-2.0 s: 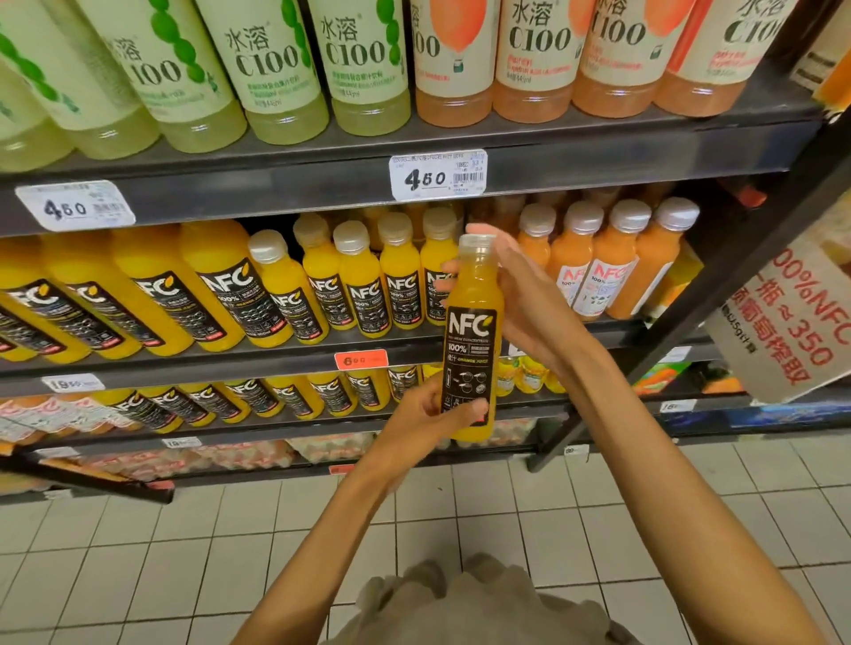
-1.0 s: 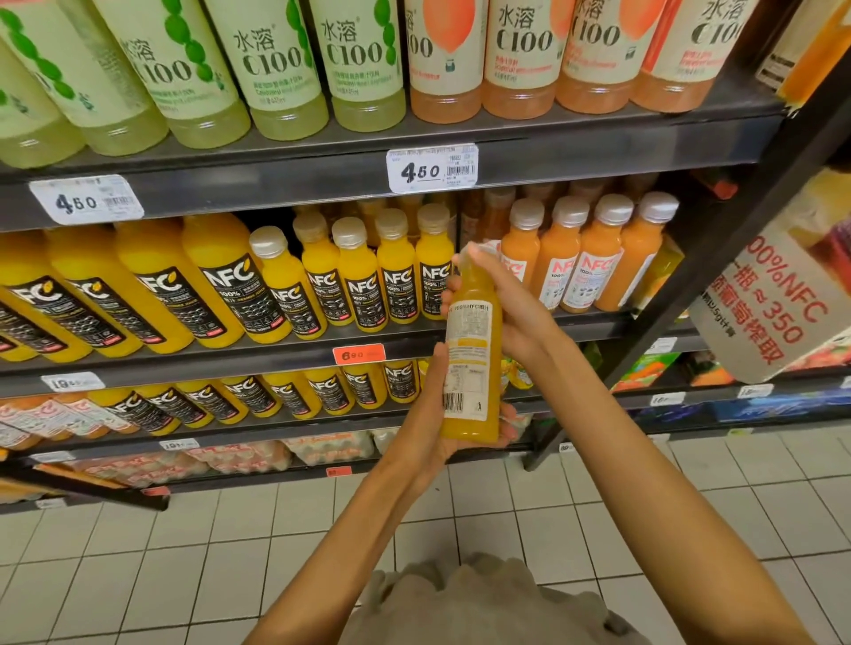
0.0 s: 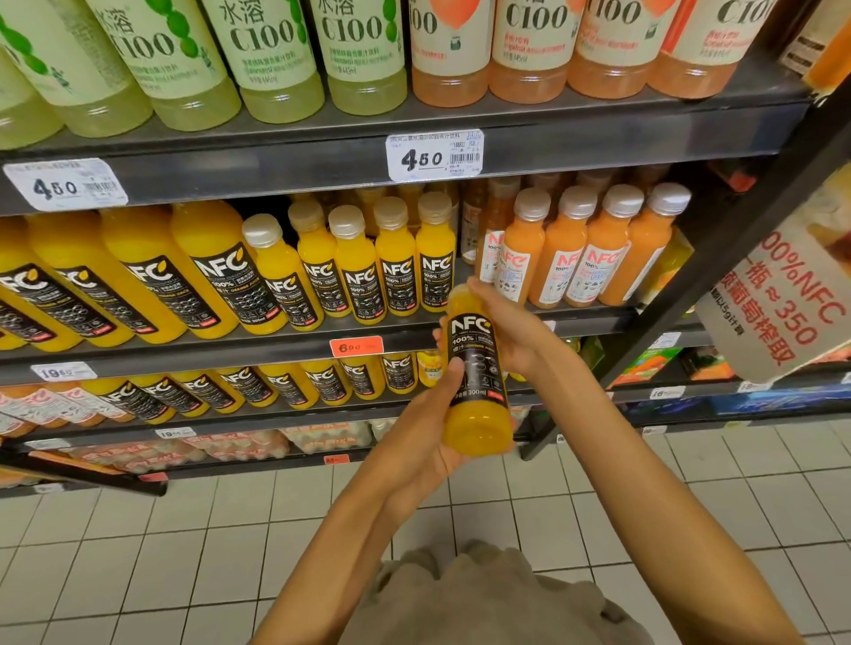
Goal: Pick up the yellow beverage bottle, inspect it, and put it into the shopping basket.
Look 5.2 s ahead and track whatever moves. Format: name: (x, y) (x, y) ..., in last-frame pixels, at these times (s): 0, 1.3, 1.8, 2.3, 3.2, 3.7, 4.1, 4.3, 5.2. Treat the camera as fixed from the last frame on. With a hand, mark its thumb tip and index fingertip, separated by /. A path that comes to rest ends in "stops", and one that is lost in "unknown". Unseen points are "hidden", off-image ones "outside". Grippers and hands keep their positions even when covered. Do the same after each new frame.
small yellow NFC juice bottle: (475, 370) (469, 274) (472, 263) (477, 249) (469, 242) stops
small yellow NFC juice bottle: (435, 253) (435, 253) (435, 253) (435, 253) (438, 289) (421, 342) (419, 355) (423, 352) (458, 337)
left hand: (462, 371)/(494, 378) (473, 311)/(456, 298) (481, 309)/(466, 312) (475, 312)/(463, 306) (453, 341)/(433, 310) (429, 372)/(436, 362) (394, 359)/(444, 374) (407, 354)/(437, 360) (430, 333)/(499, 370)
right hand: (461, 277)/(439, 308) (463, 251)/(476, 222) (472, 243)/(478, 217) (484, 223)/(505, 231) (426, 237)/(440, 204) (409, 247)/(405, 254) (422, 243)/(399, 267) (419, 247)/(409, 263) (457, 221)/(431, 244)

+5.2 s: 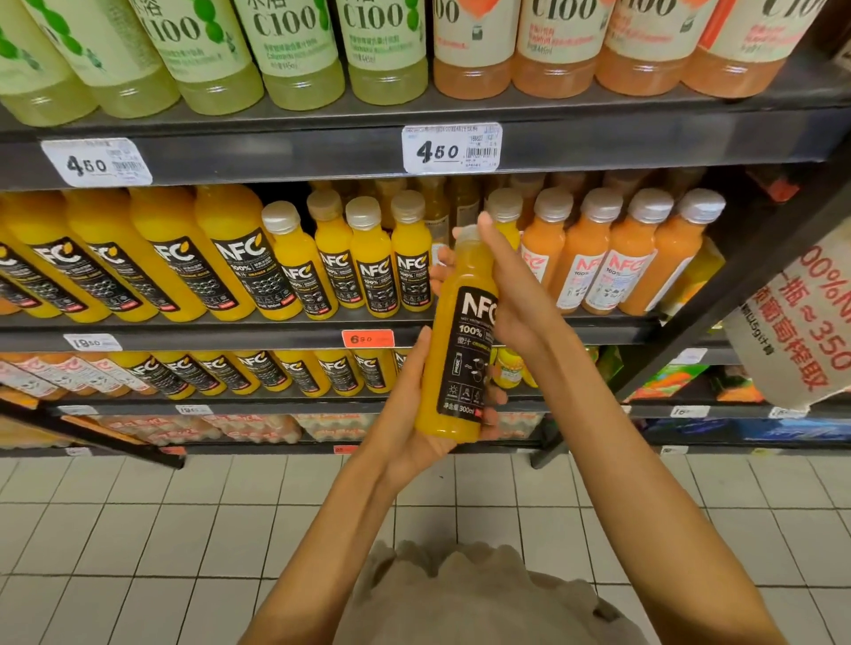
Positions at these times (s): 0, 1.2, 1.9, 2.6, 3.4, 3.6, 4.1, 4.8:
small yellow NFC juice bottle: (463, 335) (371, 293) (398, 287) (415, 243) (402, 231) stops
small yellow NFC juice bottle: (412, 251) (412, 251) (412, 251) (412, 251) (412, 251) (411, 260) (401, 297) (367, 331)
left hand: (435, 329)/(503, 372) (431, 370)/(426, 321) (433, 351)/(430, 326) (447, 321)/(442, 319) (425, 323)/(422, 311) (414, 328)/(402, 308) (422, 349)/(415, 326) (328, 339)/(388, 361)
right hand: (471, 217)/(444, 239) (433, 212)/(415, 184) (464, 234)/(464, 213) (452, 245)/(453, 216) (396, 222)/(432, 238) (394, 231)/(418, 224) (390, 228)/(402, 203) (380, 230)/(355, 239)

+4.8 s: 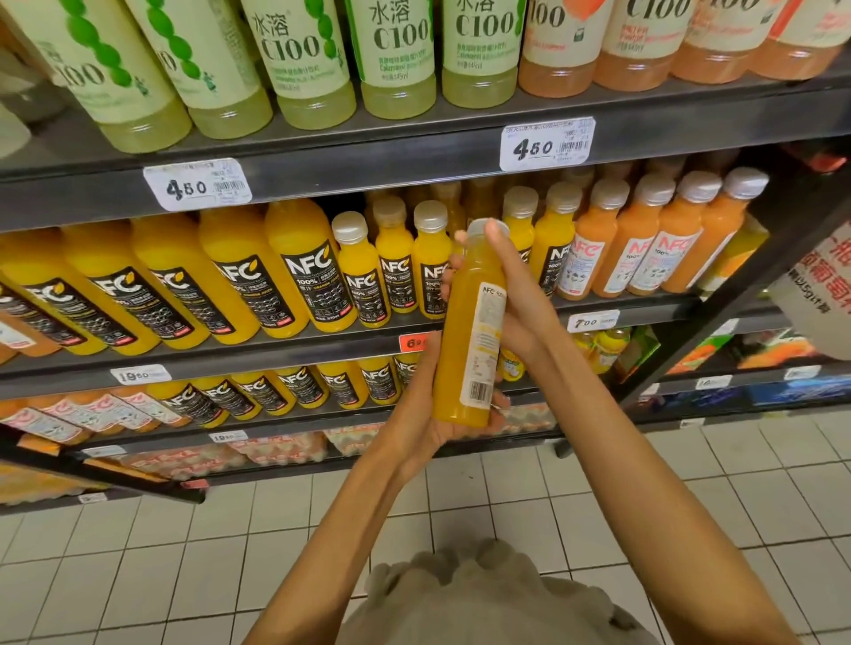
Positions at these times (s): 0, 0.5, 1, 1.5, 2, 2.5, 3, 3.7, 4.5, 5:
small yellow NFC juice bottle: (472, 326) (474, 351) (506, 330) (547, 345) (575, 324) (593, 305) (507, 315) (462, 261) (453, 197) (454, 222)
left hand: (435, 337)/(490, 353) (444, 344)/(499, 381) (456, 325)/(521, 369) (505, 335)/(553, 353) (522, 353)/(529, 358) (525, 369)/(505, 313) (502, 370)/(503, 349) (477, 316)/(471, 333) (476, 309)/(474, 301) (443, 325)/(413, 300)
right hand: (478, 227)/(447, 239) (486, 226)/(454, 246) (512, 204)/(469, 220) (505, 236)/(485, 278) (528, 216)/(505, 240) (517, 288)/(485, 260) (497, 226)/(485, 224) (469, 256)/(472, 224) (472, 223)/(485, 219) (418, 251)/(436, 231)

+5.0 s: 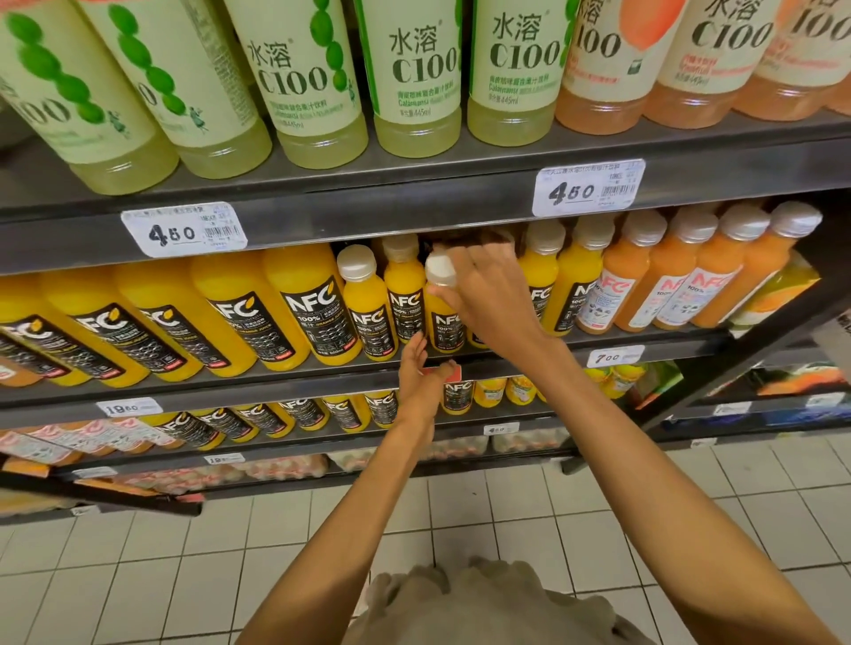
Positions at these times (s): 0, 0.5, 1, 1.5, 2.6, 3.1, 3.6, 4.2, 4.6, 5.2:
small yellow NFC juice bottle: (444, 309) (471, 350) (467, 396) (457, 390) (457, 413) (468, 367) (474, 374) (480, 404) (461, 375) (453, 338)
left hand: (455, 364)/(423, 333) (483, 414)/(456, 364) (450, 398)/(501, 414) (457, 390)/(496, 400) (440, 383)/(501, 387) (498, 439)/(479, 398) (505, 433)/(476, 390) (488, 465)/(483, 392) (465, 411)/(460, 381) (470, 373)/(455, 356)
right hand: (432, 290)/(452, 268) (457, 285)/(472, 253) (471, 264)/(439, 264) (459, 248)/(435, 270) (440, 329)/(429, 359) (468, 247)/(443, 252) (467, 304)/(445, 297) (427, 342)/(432, 318) (470, 273)/(460, 272) (437, 308)/(448, 273)

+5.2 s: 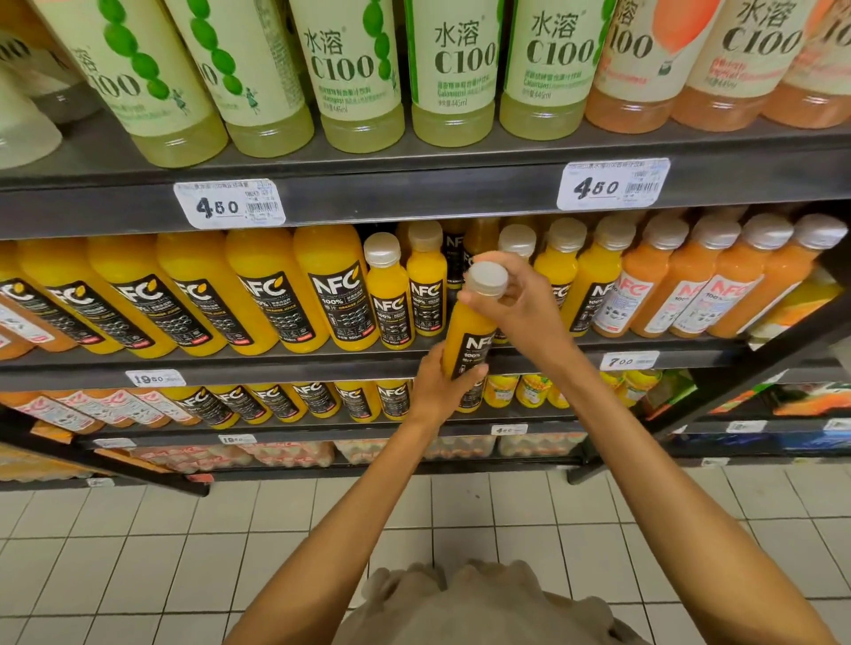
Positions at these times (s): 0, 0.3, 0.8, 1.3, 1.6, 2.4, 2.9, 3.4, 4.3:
small yellow NFC juice bottle: (472, 323) (461, 313) (460, 299) (460, 294) (470, 260) stops
small yellow NFC juice bottle: (427, 279) (427, 279) (427, 279) (427, 279) (423, 284) (437, 315) (460, 365) (472, 382) (482, 388)
left hand: (485, 364)/(470, 348) (478, 345)/(454, 341) (474, 338)/(464, 346) (459, 341)/(448, 331) (424, 343)/(419, 333) (461, 356)/(422, 323) (476, 397)/(472, 376) (434, 387)/(481, 392) (489, 423)/(479, 402)
right hand: (458, 295)/(470, 263) (440, 291)/(460, 254) (466, 287)/(463, 250) (448, 266)/(467, 267) (405, 258)/(441, 280) (431, 288)/(430, 245) (438, 264)/(438, 273) (468, 265)/(454, 283) (461, 277)/(456, 278)

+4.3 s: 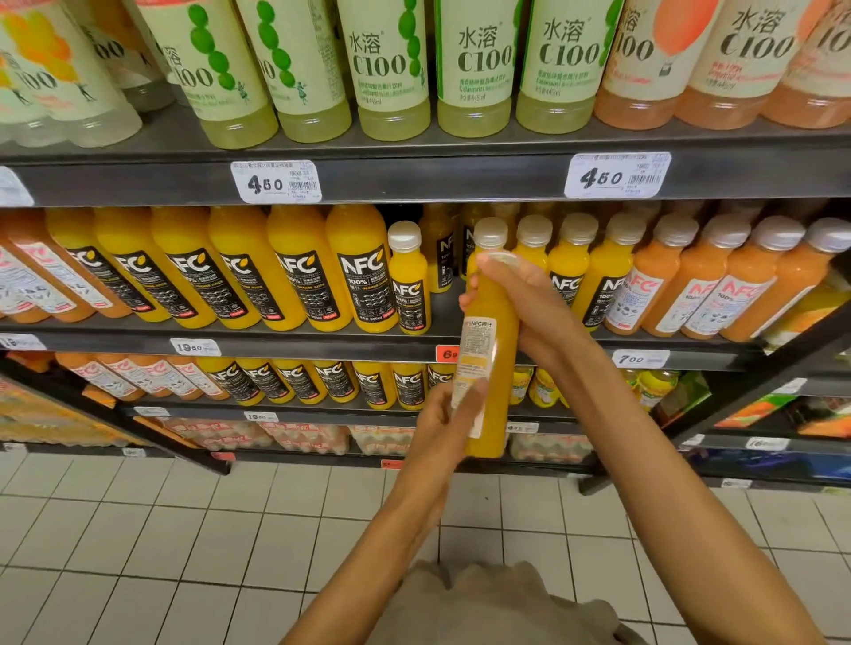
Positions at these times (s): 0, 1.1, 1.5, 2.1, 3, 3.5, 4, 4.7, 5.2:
small yellow NFC juice bottle: (487, 356) (454, 343) (345, 313) (379, 280) (386, 250) (370, 218) (370, 218) (370, 218) hidden
small yellow NFC juice bottle: (410, 279) (410, 279) (410, 279) (410, 279) (410, 279) (406, 301) (413, 336) (397, 323) (412, 317)
left hand: (490, 385)/(484, 373) (471, 410)/(445, 355) (367, 343)/(412, 351) (434, 340)/(416, 325) (444, 328)/(444, 319) (420, 346)/(396, 306) (380, 344)/(416, 354) (380, 319)/(412, 336) (396, 344)/(406, 332)
right hand: (474, 257)/(470, 259) (448, 263)/(443, 275) (389, 243)/(391, 232) (425, 275)/(426, 228) (412, 257)/(440, 257) (384, 264)/(397, 234) (410, 254)/(419, 243) (393, 223)/(393, 228) (407, 225)/(417, 221)

